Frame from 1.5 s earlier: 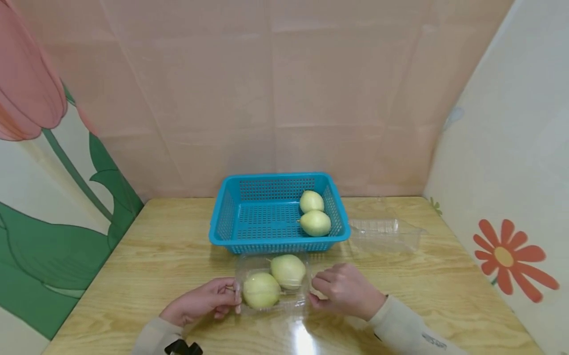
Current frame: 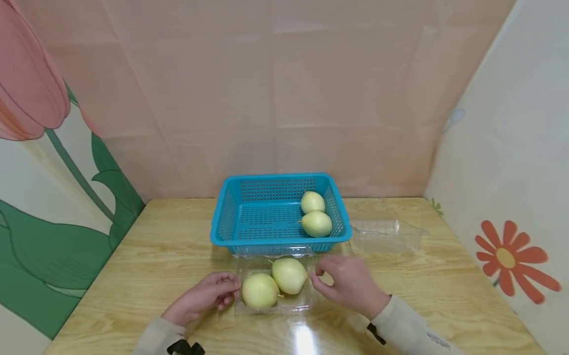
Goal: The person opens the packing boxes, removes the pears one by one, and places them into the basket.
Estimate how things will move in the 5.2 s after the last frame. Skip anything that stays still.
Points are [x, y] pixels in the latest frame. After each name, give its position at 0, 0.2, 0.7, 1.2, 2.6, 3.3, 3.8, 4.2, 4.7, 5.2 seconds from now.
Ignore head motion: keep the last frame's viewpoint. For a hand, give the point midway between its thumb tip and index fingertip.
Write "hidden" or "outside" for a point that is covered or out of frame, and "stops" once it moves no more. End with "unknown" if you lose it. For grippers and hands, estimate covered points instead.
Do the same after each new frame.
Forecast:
pale yellow pear: [289, 275] [289, 275] [289, 275] [288, 275] [289, 279] [291, 280] [298, 285] [309, 285] [320, 278] [326, 266]
right hand: [326, 277] [315, 282] [304, 280] [300, 277] [300, 279] [302, 280] [309, 287] [320, 289] [332, 281] [338, 268]

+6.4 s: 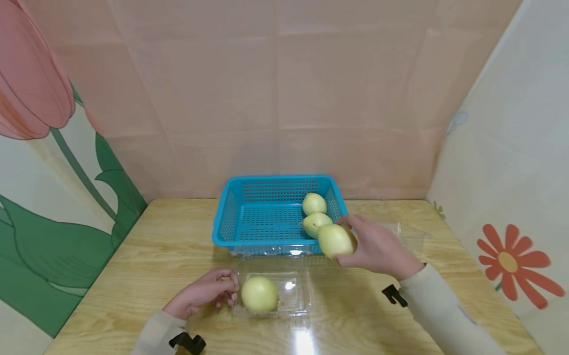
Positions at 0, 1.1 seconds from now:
pale yellow pear: [336, 242] [309, 200]
right hand: [347, 243] [321, 199]

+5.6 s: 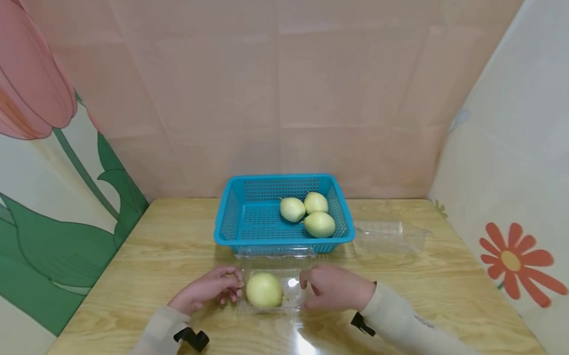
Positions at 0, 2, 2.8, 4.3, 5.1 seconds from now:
pale yellow pear: [264, 290] [262, 290] [261, 289] [277, 287] [298, 297]
right hand: [313, 298] [273, 293] [271, 295] [286, 289] [309, 298]

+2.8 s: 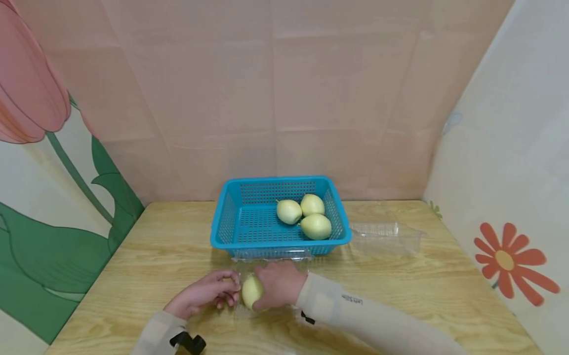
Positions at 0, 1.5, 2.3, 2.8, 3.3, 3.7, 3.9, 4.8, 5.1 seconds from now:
pale yellow pear: [258, 292] [274, 289] [295, 299] [317, 288] [329, 259] [318, 234] [311, 224] [296, 221] [293, 222]
right hand: [268, 298] [283, 291] [306, 300] [326, 290] [339, 260] [328, 234] [320, 224] [302, 218] [299, 219]

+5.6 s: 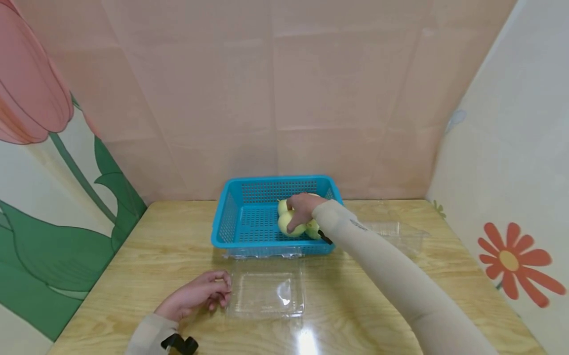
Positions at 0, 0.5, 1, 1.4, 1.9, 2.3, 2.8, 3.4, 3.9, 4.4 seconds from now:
clear plastic clamshell box: [265, 285] [265, 285] [262, 286] [252, 286] [231, 285] [214, 285] [189, 282] [168, 286] [162, 285] [182, 254]
left hand: [240, 290] [239, 291] [237, 291] [226, 291] [207, 289] [190, 286] [164, 284] [137, 290] [130, 287] [153, 268]
right hand: [298, 221] [300, 224] [304, 224] [310, 223] [316, 230] [319, 239] [325, 242] [327, 249] [325, 266] [318, 287]

